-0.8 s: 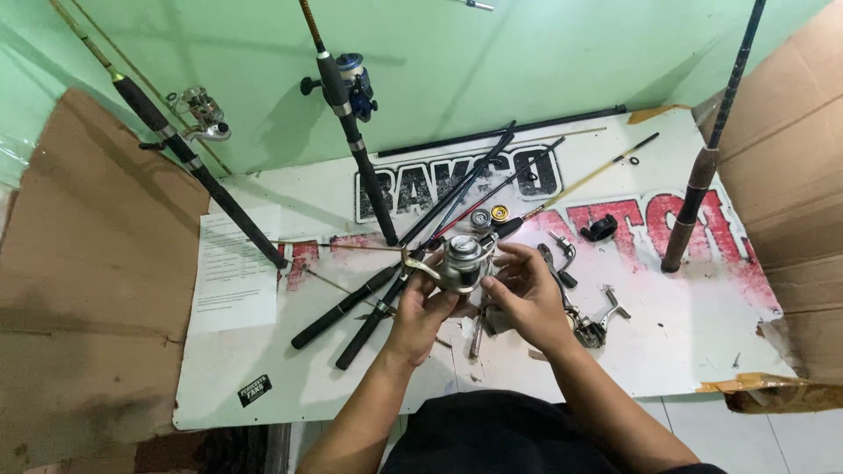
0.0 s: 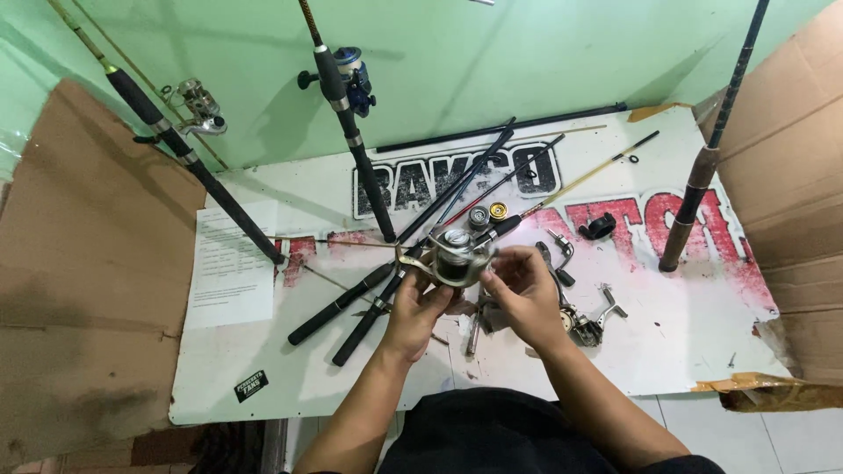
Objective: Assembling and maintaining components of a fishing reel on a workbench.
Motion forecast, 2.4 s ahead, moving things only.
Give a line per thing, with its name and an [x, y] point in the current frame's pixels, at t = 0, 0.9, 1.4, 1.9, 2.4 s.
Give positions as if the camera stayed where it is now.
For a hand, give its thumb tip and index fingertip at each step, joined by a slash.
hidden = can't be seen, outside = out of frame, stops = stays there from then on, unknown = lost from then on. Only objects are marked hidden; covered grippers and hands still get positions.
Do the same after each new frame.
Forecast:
right hand: [481, 275]/[497, 254] [480, 273]/[485, 252] [480, 278]/[484, 271] [478, 274]/[481, 247] [475, 277]/[479, 251]

